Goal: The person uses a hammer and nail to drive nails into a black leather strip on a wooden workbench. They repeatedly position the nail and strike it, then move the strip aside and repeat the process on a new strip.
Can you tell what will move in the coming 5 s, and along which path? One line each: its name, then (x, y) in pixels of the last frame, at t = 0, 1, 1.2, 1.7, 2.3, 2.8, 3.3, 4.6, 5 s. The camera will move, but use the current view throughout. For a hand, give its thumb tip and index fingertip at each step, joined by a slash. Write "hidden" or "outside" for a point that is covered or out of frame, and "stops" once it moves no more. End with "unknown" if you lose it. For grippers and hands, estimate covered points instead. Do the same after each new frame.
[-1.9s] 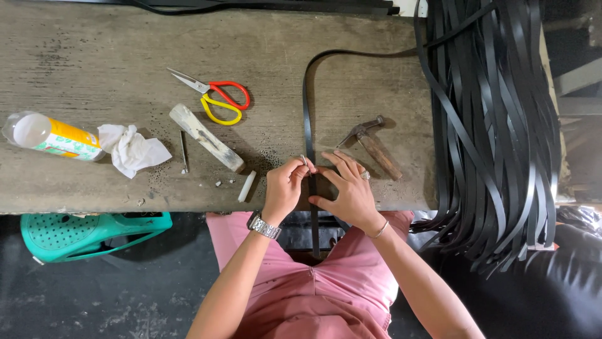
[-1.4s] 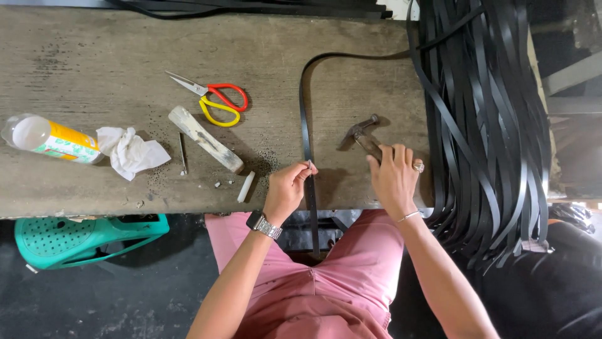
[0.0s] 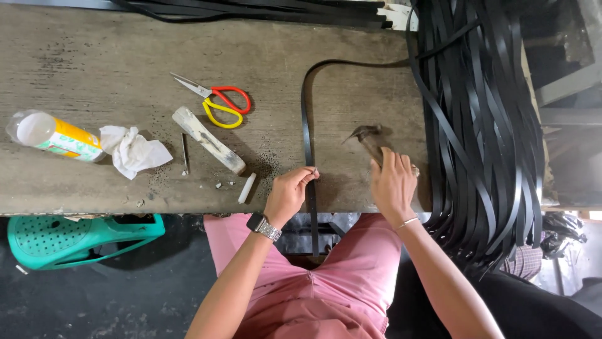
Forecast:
wooden-handled hammer: (373, 150) (373, 148) (373, 148) (373, 148) (373, 148) (373, 148) (373, 148) (358, 163) (375, 141)
nail-like metal punch: (314, 173) (298, 163) (303, 166) (301, 164) (306, 167) (307, 168) (310, 169) (315, 174) (314, 173)
left hand: (313, 173)/(318, 176) (296, 161)/(304, 165) (302, 163)/(308, 167) (300, 162)/(307, 168) (307, 165)/(312, 173) (309, 166)/(314, 174) (308, 171)/(315, 175) stops
right hand: (374, 163)/(383, 150) (306, 206)/(311, 172) (306, 207)/(311, 171) (306, 208)/(312, 175) (307, 207)/(313, 175) (307, 207)/(313, 175) (354, 168)/(361, 153) (356, 180)/(363, 187) (351, 165)/(354, 149)

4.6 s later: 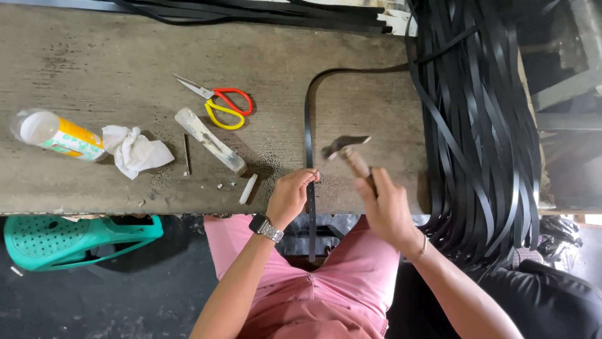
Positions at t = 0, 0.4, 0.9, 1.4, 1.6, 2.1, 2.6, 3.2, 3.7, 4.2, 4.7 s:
wooden-handled hammer: (358, 164) (375, 143) (375, 143) (375, 143) (375, 143) (375, 143) (375, 143) (361, 156) (366, 172) (370, 147) (370, 150)
nail-like metal punch: (315, 175) (314, 174) (291, 158) (304, 164) (305, 165) (307, 165) (309, 166) (311, 170) stops
left hand: (307, 176)/(316, 181) (310, 175)/(317, 178) (289, 158)/(299, 163) (304, 161)/(310, 171) (306, 163)/(311, 172) (309, 164)/(313, 173) (310, 167)/(314, 174) (311, 172)/(316, 176) (307, 175)/(315, 179) (309, 174)/(317, 178) (312, 172)/(315, 176)
right hand: (356, 181)/(363, 188) (351, 167)/(354, 150) (308, 199)/(314, 174) (306, 203)/(315, 173) (305, 204)/(315, 174) (306, 204)/(315, 175) (309, 200)/(320, 171) (360, 165)/(369, 174) (370, 194)/(365, 192) (370, 157)/(381, 156) (310, 189)/(314, 169)

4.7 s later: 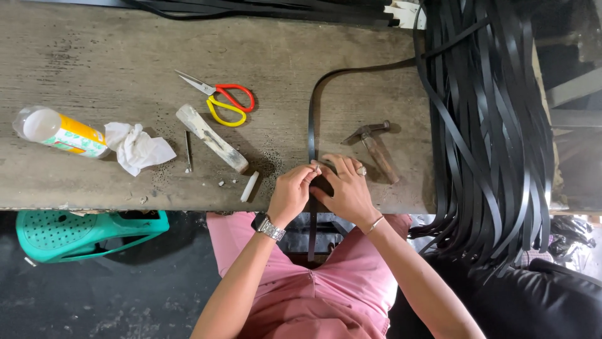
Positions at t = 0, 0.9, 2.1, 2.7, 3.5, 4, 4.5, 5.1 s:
wooden-handled hammer: (376, 150) (376, 150) (376, 150) (341, 174) (375, 146) stops
nail-like metal punch: (315, 169) (306, 163) (312, 165) (316, 168) (315, 168) (301, 158) (305, 163) (312, 167)
long black leather strip: (330, 73) (333, 80) (334, 82) (334, 82) (334, 82) (335, 82) (338, 94) (337, 94)
left hand: (315, 171)/(318, 174) (306, 162)/(312, 169) (310, 167)/(316, 175) (308, 172)/(319, 175) (308, 171)/(318, 175) (303, 161)/(309, 171) (306, 163)/(312, 172) (308, 168)/(316, 174)
right hand: (313, 188)/(317, 168) (307, 197)/(316, 171) (363, 161)/(376, 144) (341, 190)/(356, 196) (374, 159)/(386, 150) (312, 187)/(318, 171) (312, 196)/(320, 178) (316, 192)/(320, 173)

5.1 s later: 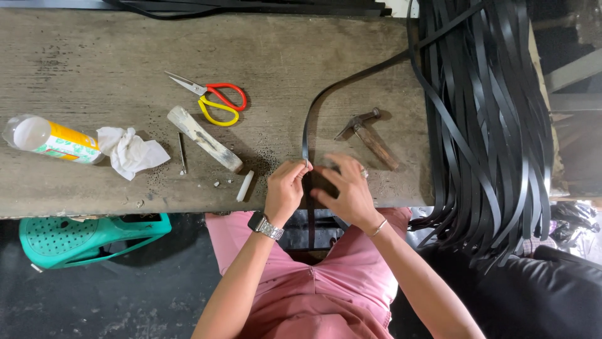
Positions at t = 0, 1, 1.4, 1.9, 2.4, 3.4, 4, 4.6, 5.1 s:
wooden-handled hammer: (370, 139) (363, 168) (361, 148) (372, 140) (372, 140) (372, 140) (373, 139) (345, 163) (366, 149)
nail-like metal punch: (307, 165) (311, 168) (311, 169) (309, 169) (296, 159) (301, 160) (311, 167) stops
right hand: (312, 190)/(315, 170) (357, 186)/(366, 178) (360, 167)/(369, 162) (307, 186)/(314, 168) (306, 193)/(310, 167) (306, 193)/(310, 169) (375, 151)/(386, 142) (349, 182)/(360, 181) (366, 164)/(374, 169)

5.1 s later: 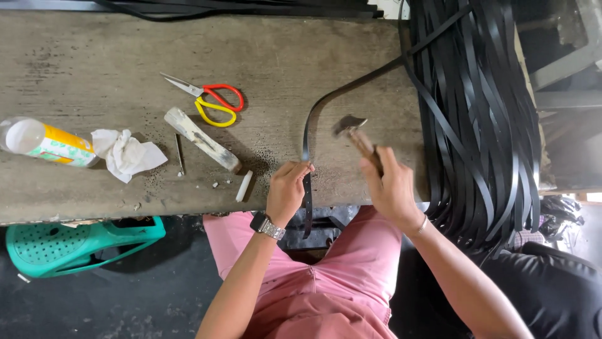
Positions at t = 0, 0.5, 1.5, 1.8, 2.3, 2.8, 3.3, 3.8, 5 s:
wooden-handled hammer: (363, 147) (370, 140) (370, 140) (370, 140) (370, 140) (332, 160) (338, 158) (362, 139) (362, 139)
nail-like metal punch: (310, 167) (309, 165) (297, 158) (298, 159) (303, 163) (307, 165) (308, 165) (306, 162) (280, 216)
long black leather strip: (333, 94) (331, 94) (333, 101) (333, 101) (331, 103) (331, 103) (331, 103) (331, 103) (328, 115)
left hand: (300, 169)/(310, 172) (302, 168)/(312, 171) (296, 159)/(303, 166) (298, 159)/(305, 165) (299, 166)/(308, 168) (300, 167)/(308, 169) (299, 168)/(309, 169) (300, 167)/(309, 167) (282, 220)/(293, 226)
right hand: (364, 161)/(371, 166) (305, 182)/(311, 163) (306, 191)/(310, 171) (305, 192)/(310, 172) (373, 153)/(385, 145) (334, 178)/(348, 179) (340, 176)/(353, 188) (318, 170)/(322, 151) (315, 201)/(307, 177)

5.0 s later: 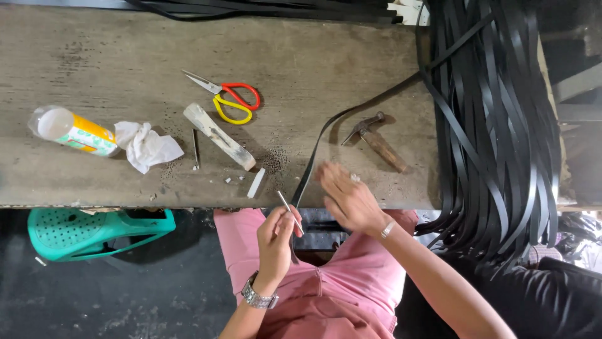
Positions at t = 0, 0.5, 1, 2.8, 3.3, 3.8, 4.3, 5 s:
nail-like metal punch: (290, 211) (310, 212) (311, 202) (289, 172) stops
long black leather strip: (342, 113) (346, 106) (369, 99) (356, 112) (301, 59) (314, 63) (219, 28) (199, 12)
left hand: (292, 215)/(302, 221) (309, 218)/(318, 223) (313, 207)/(317, 209) (316, 82)/(317, 87) (294, 76)/(300, 45) (311, 63)/(302, 62) (184, 26)/(185, 20) (288, 40)/(274, 16)
right hand: (325, 198)/(318, 175) (329, 196)/(319, 184) (345, 190)/(344, 168) (542, 246)/(526, 236) (313, 64)/(309, 67) (369, 57)/(376, 65) (330, 41)/(335, 41) (320, 18)/(322, 13)

